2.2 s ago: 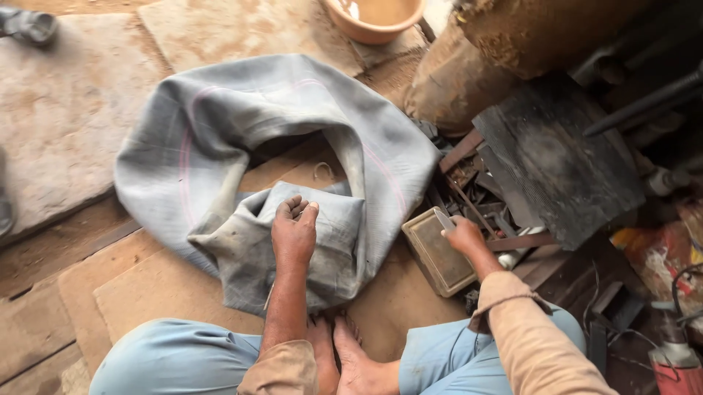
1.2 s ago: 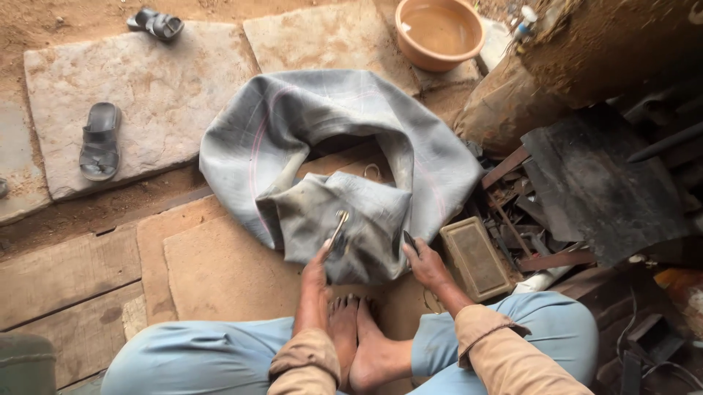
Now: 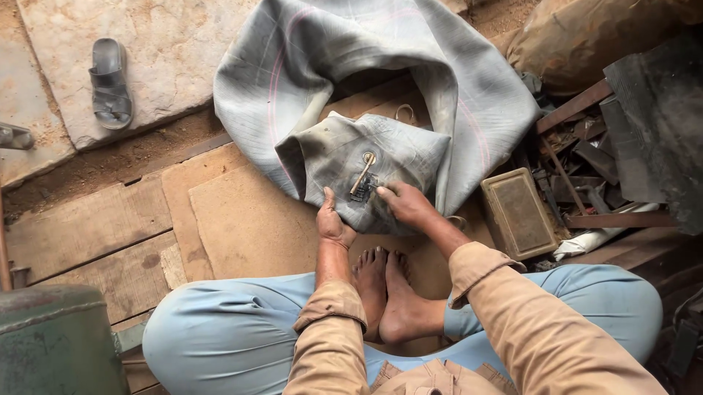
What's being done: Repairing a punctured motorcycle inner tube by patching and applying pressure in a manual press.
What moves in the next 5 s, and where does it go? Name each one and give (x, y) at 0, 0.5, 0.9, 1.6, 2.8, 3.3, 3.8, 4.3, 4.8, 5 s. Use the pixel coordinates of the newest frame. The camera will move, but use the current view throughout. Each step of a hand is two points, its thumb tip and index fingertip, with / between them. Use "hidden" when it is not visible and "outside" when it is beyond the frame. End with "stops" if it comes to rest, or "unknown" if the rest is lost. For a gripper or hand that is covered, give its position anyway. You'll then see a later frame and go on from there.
grey rubber inner tube: (368, 137) (370, 136) (378, 138) (372, 141) (371, 131) (369, 132) (366, 128) (373, 128) (371, 120) (359, 98)
metal scissors: (409, 203) (405, 210) (420, 217) (401, 202) (410, 200) (405, 197) (492, 208) (525, 206) (558, 205) (558, 205)
left hand: (325, 185)/(347, 177) (329, 182)/(350, 175) (344, 184)/(360, 176) (338, 178)/(356, 170) (335, 173)/(353, 167) (334, 171)/(355, 169) (332, 171)/(350, 168) (335, 163)/(353, 157) (301, 146)/(322, 142) (234, 154)/(264, 127)
right hand: (380, 189)/(382, 196) (375, 192)/(379, 192) (374, 193)/(386, 194) (387, 193)/(393, 204) (378, 182)/(387, 183) (373, 178)/(382, 178) (455, 190)/(460, 186) (467, 189)/(477, 182) (423, 192)/(415, 197) (420, 124)/(415, 129)

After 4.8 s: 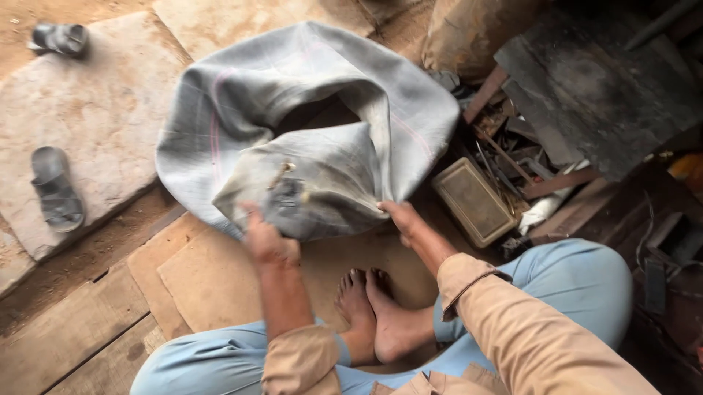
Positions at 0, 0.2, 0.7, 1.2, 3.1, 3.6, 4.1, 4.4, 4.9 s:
grey rubber inner tube: (308, 154) (284, 140) (324, 183) (402, 166) (393, 37) (554, 126) (634, 170) (544, 154) (486, 121)
left hand: (242, 200)/(264, 189) (169, 232)/(195, 197) (486, 241)/(492, 249) (418, 134)/(393, 120) unknown
right hand: (379, 203)/(376, 209) (354, 144)/(352, 149) outside (519, 186)/(513, 185) (516, 87)/(515, 85) (688, 290)/(677, 317) outside (687, 238)/(684, 273) (602, 125)/(615, 159)

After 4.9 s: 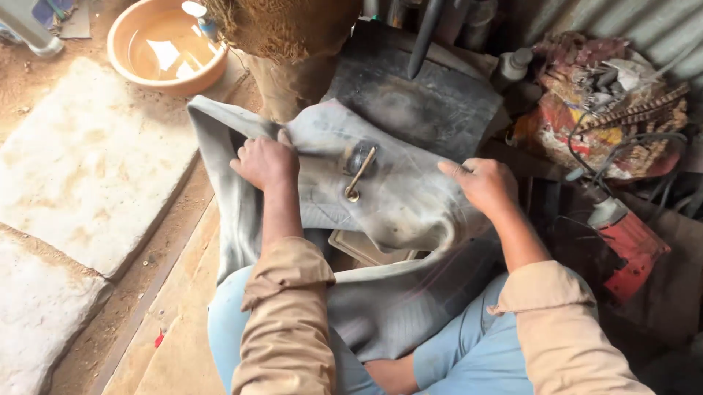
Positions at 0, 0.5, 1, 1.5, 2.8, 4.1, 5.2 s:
grey rubber inner tube: (351, 203) (348, 201) (334, 214) (337, 225) (342, 207) (339, 234) (336, 238)
black rubber mat: (415, 97) (415, 97) (415, 97) (415, 97) (415, 97) (432, 121) (414, 143)
left hand: (284, 132)/(265, 146) (325, 176)/(343, 113) (279, 188)/(293, 133) (267, 158)/(284, 143) (248, 147)/(252, 144) (313, 174)/(298, 165) (297, 172)/(287, 170)
right hand: (443, 164)/(471, 184) (438, 174)/(466, 193) (421, 244)/(426, 252) (434, 257)/(423, 245) (414, 220)/(427, 210) (481, 129)/(484, 119) (483, 165)/(478, 164)

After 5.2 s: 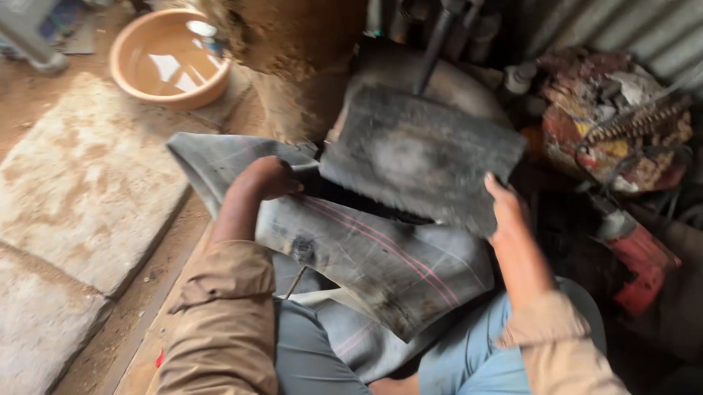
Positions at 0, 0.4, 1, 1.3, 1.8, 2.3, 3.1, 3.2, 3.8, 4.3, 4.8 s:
grey rubber inner tube: (341, 252) (340, 250) (328, 249) (345, 240) (358, 245) (355, 244) (356, 246) (351, 253) (348, 246) (333, 240) (342, 236)
black rubber mat: (417, 156) (409, 131) (420, 132) stops
left hand: (299, 188)/(288, 185) (295, 185)/(290, 176) (251, 213)/(268, 169) (254, 174)/(241, 178) (307, 196)/(305, 158) (334, 181)/(340, 154) (321, 193)/(312, 182) (319, 210)/(318, 189) (289, 197)/(274, 184) (266, 184)/(260, 165) (278, 178)/(278, 158)
right hand: (488, 176)/(483, 175) (490, 141)/(498, 140) (391, 273)/(397, 257) (433, 274)/(438, 275) (472, 273)/(471, 269) (456, 288)/(453, 268) (471, 276)/(468, 264) (464, 281)/(463, 267) (452, 296)/(460, 253) (422, 257)/(431, 242) (528, 247)/(527, 251)

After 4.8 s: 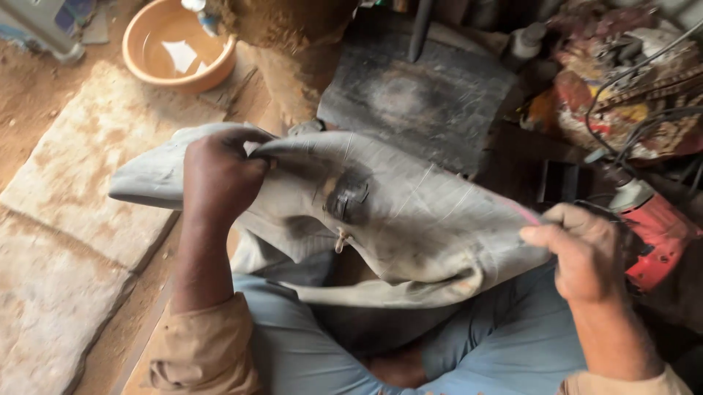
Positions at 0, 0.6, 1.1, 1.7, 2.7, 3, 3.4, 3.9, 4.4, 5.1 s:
grey rubber inner tube: (335, 219) (370, 175) (378, 172) (360, 176) (354, 188) (358, 190) (364, 178) (367, 176) stops
left hand: (268, 160)/(267, 139) (362, 71)/(359, 53) (374, 92)/(365, 52) (393, 183)/(373, 210) (477, 223)/(465, 226) (391, 184)/(399, 215) (385, 198)/(380, 220) (346, 148)/(336, 171) (343, 74)/(331, 70) (326, 78)/(311, 94)
right hand: (533, 231)/(533, 235) (514, 134)/(522, 121) (448, 112)/(469, 88) (421, 105)/(438, 88) (434, 84)/(457, 74) (440, 82)/(465, 69) (449, 86)/(465, 80) (438, 78)/(455, 80) stops

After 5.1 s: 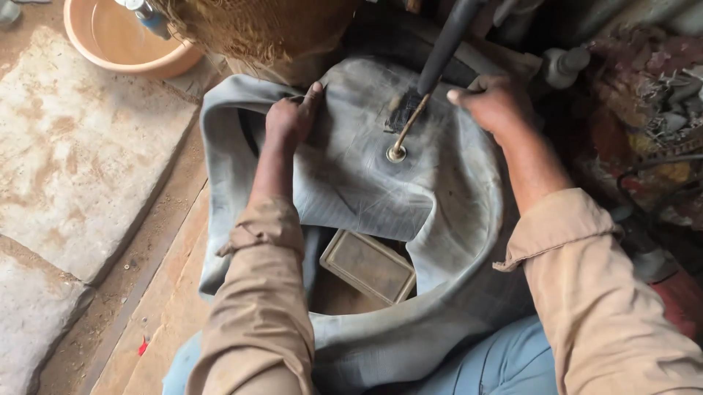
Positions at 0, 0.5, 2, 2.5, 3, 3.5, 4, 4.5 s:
grey rubber inner tube: (362, 203) (359, 200) (344, 209) (350, 202) (351, 204) (355, 206) (363, 201) (363, 200)
left hand: (318, 90)/(301, 103) (288, 95)/(271, 84) (328, 99)/(333, 73) (336, 61)/(326, 64) (315, 103)/(305, 104) (336, 64)/(334, 71) (387, 96)/(381, 60) (388, 100)/(382, 55)
right hand: (449, 101)/(466, 104) (451, 100)/(468, 105) (455, 102)/(472, 105) (451, 104)/(473, 108) (447, 104)/(469, 109) (450, 101)/(469, 108) (463, 90)/(489, 91) (464, 91)/(470, 101)

